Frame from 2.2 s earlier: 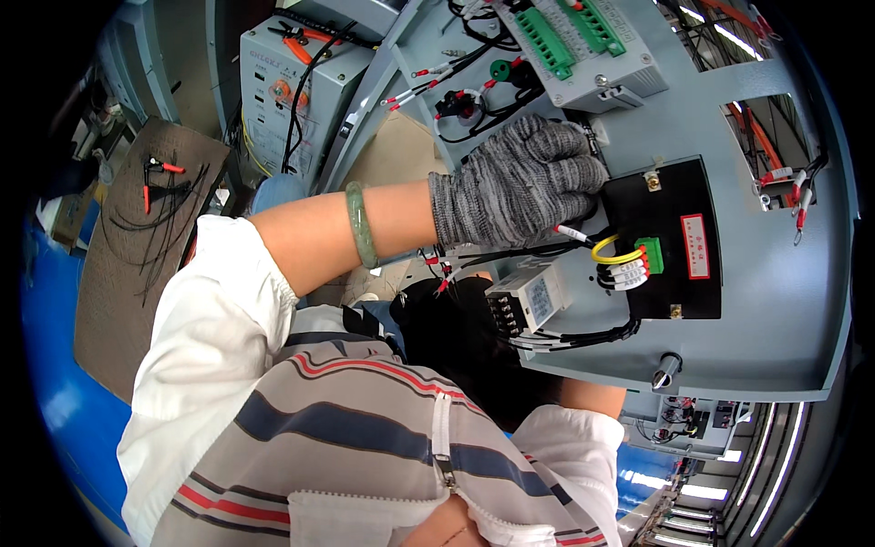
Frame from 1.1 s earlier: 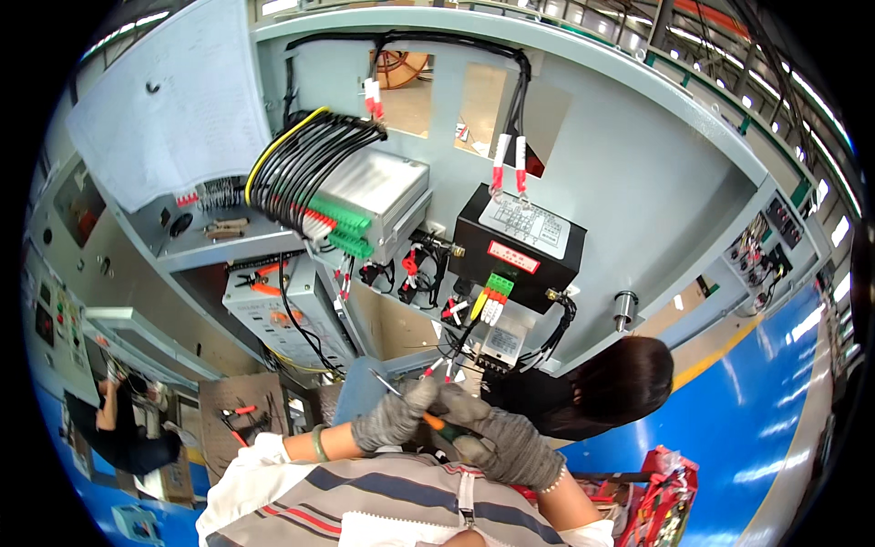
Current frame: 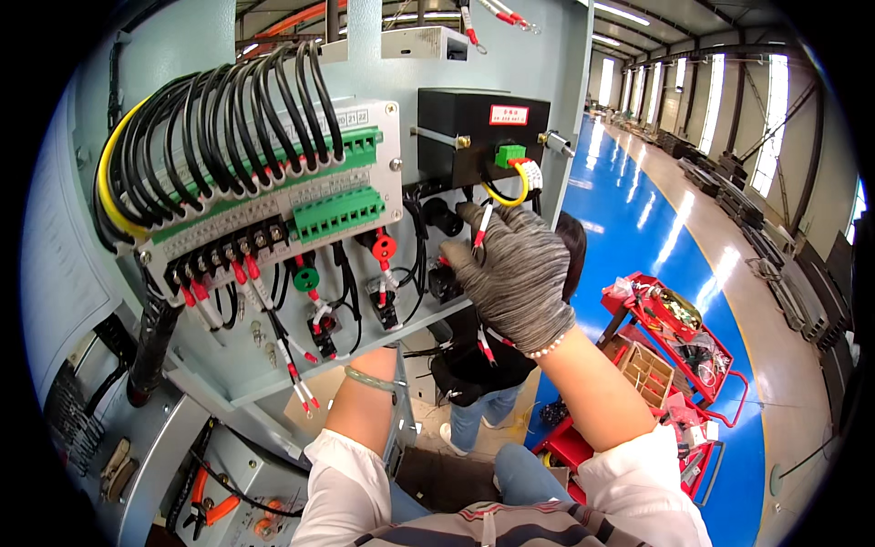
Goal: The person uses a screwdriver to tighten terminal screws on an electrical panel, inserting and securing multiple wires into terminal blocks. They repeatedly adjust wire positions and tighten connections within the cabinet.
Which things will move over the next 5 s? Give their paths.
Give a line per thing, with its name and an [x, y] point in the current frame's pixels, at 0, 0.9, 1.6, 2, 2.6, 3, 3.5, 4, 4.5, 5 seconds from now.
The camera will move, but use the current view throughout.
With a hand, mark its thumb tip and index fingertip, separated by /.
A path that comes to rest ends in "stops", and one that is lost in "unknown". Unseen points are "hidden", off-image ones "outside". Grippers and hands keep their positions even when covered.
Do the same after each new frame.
green and orange screwdriver: hidden hidden hidden hidden hidden hidden hidden [454, 492] [592, 361] [547, 188]
grey cabinet door with electrical components: [403, 150] [451, 144] [431, 142] [437, 150] [414, 151] [402, 148] stops
black wire with white sleeve and red terminal: [483, 226] [483, 226] [483, 226] [483, 226] [483, 226] [483, 226] [483, 226] [483, 226] [483, 226] [462, 217]
left hand: [369, 261]/[389, 252] [359, 239]/[375, 232] [356, 236]/[373, 230] [358, 235]/[376, 230] [354, 237]/[372, 232] [348, 240]/[366, 236] [328, 240]/[344, 237] [409, 460]/[423, 454] [459, 330]/[447, 284] [435, 237]/[426, 213]
right hand: [457, 251]/[472, 214] [452, 241]/[459, 214] [445, 236]/[459, 214] [449, 231]/[458, 214] [431, 224]/[457, 217] [423, 225]/[458, 237] [424, 235]/[442, 232] [467, 491]/[456, 466] [544, 371]/[549, 374] [516, 205]/[495, 196]

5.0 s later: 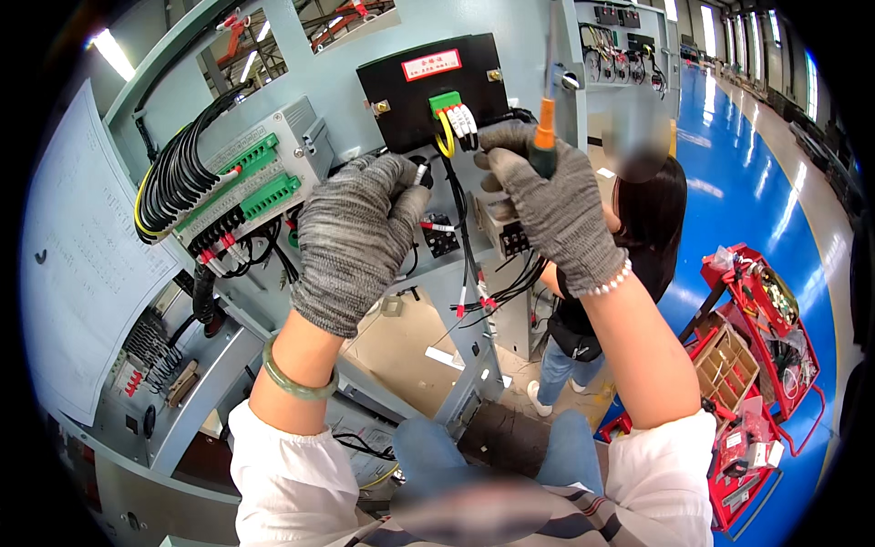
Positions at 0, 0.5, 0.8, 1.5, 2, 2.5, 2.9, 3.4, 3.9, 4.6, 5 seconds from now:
green and orange screwdriver: [545, 130] [582, 195] [552, 266] [481, 239] [488, 217] [597, 293] [556, 236] [548, 240] [548, 236] [548, 239] [540, 243]
black wire with white sleeve and red terminal: [420, 172] [409, 166] [416, 174] [432, 163] [430, 168] [419, 166] [416, 173] [410, 150] [407, 141] [403, 145] [396, 153]
left hand: [418, 192]/[410, 171] [412, 184]/[405, 160] [427, 198]/[412, 158] [429, 185]/[420, 160] [420, 193]/[421, 162] [426, 189]/[413, 171] [421, 196]/[414, 176] [411, 167]/[402, 153] [406, 159]/[391, 150] [410, 159]/[388, 150] [406, 166]/[381, 156]
right hand: [498, 152]/[489, 145] [548, 223]/[555, 206] [590, 322]/[588, 274] [524, 302]/[508, 249] [548, 252]/[530, 205] [545, 177]/[532, 162] [445, 164]/[468, 171] [435, 163]/[450, 181] [428, 165]/[452, 182] [432, 163]/[448, 188] [434, 169]/[427, 175]

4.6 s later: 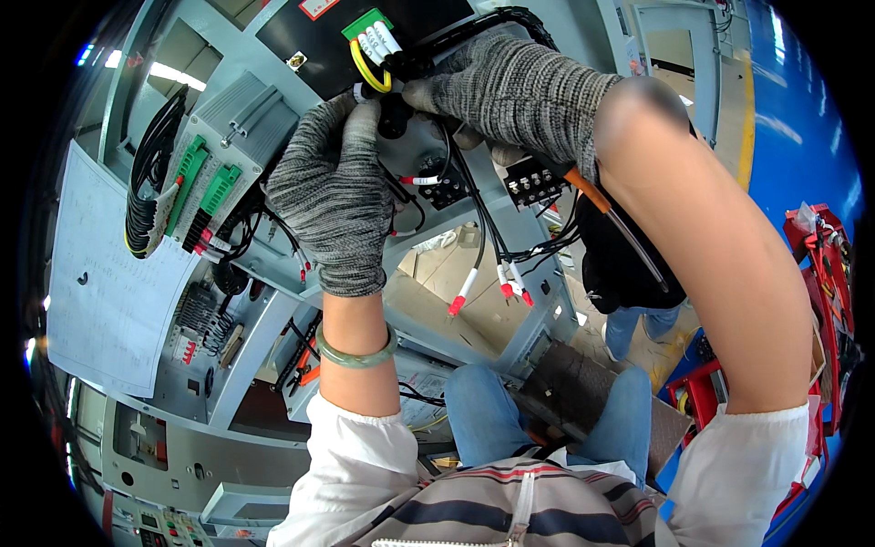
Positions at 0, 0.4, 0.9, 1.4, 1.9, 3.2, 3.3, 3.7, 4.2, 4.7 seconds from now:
green and orange screwdriver: [580, 183] [570, 188] [583, 184] [586, 179] [582, 181] [583, 170] [600, 183] [629, 210] [702, 328] [441, 169]
black wire with white sleeve and red terminal: [361, 92] [357, 103] [362, 92] [369, 86] [369, 89] [376, 75] [368, 83] [375, 77] [378, 75] [386, 73]
left hand: [374, 106]/[355, 100] [374, 114]/[351, 108] [369, 107]/[357, 105] [378, 101]/[371, 113] [372, 135]/[366, 104] [388, 121]/[382, 90] [388, 122]/[384, 94] [395, 127]/[394, 86] [396, 118]/[396, 84] [404, 127]/[397, 88]
right hand: [404, 104]/[442, 128] [411, 109]/[414, 117] [411, 99]/[440, 125] [406, 92]/[444, 115] [409, 101]/[446, 119] [428, 77]/[464, 86] [422, 64]/[457, 69] [747, 21]/outside [823, 325]/[834, 248] [495, 252]/[556, 201]

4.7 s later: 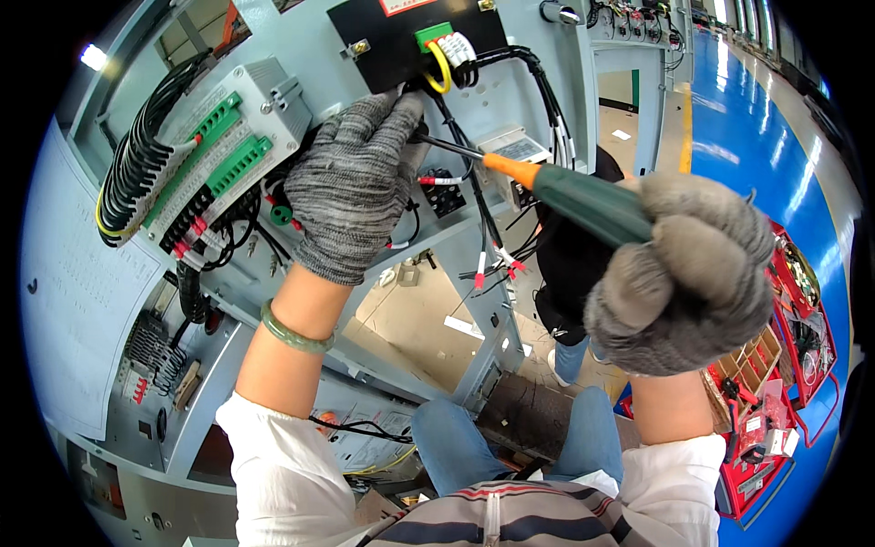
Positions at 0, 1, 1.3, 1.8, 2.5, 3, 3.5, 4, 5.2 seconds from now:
green and orange screwdriver: [540, 179] [467, 173] [453, 172] [465, 165] [457, 179] [462, 164] [457, 158] [449, 176] [431, 173]
right hand: [597, 253]/[637, 214] [523, 260]/[517, 199] [508, 256]/[487, 198] [491, 253]/[480, 194] [483, 263]/[469, 201] [498, 259]/[495, 200] [513, 240]/[500, 177] [509, 254]/[457, 188] [496, 246]/[457, 206]

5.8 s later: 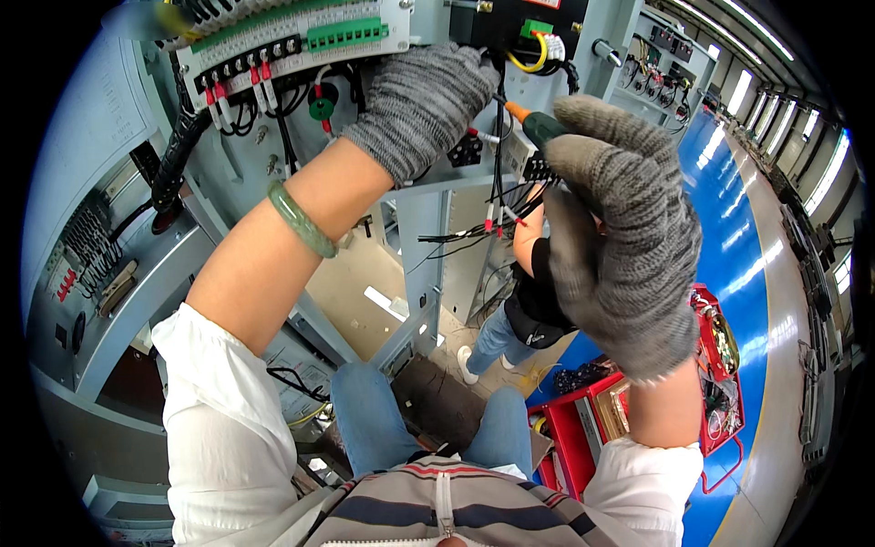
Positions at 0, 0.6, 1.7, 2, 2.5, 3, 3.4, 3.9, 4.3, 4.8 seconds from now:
green and orange screwdriver: [533, 123] [537, 137] [564, 160] [566, 161] [572, 152] [569, 159] [576, 152] [568, 160] [551, 157] [569, 164]
right hand: [561, 190]/[562, 161] [541, 199]/[570, 159] [579, 212]/[626, 178] [586, 218]/[632, 183] [576, 194]/[609, 165] [585, 207]/[583, 175] [606, 190]/[601, 156] [558, 190]/[595, 151] [545, 195]/[563, 157] [573, 203]/[561, 184]

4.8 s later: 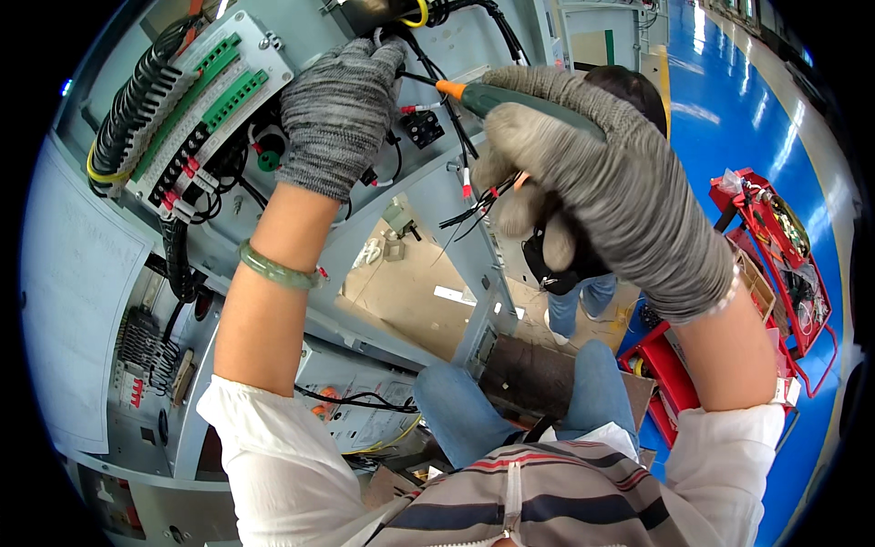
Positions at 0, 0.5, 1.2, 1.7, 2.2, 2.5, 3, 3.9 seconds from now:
green and orange screwdriver: [476, 97] [485, 78] [457, 95] [479, 79] [476, 82] [473, 76] [456, 75] [576, 202]
black wire with white sleeve and red terminal: [379, 36] [397, 15] [377, 42] stops
left hand: [389, 80]/[390, 54] [390, 72]/[394, 47] [382, 90]/[389, 59] [384, 88]/[386, 62] [385, 90]/[388, 60] [385, 85]/[386, 63] [383, 85]/[385, 62] [390, 137]/[392, 129]
right hand: [492, 137]/[489, 121] [522, 142]/[475, 82] [504, 154]/[472, 123] [528, 133]/[499, 90] [520, 138]/[505, 97] [519, 128]/[497, 92] [503, 136]/[482, 92] [489, 96]/[482, 88]

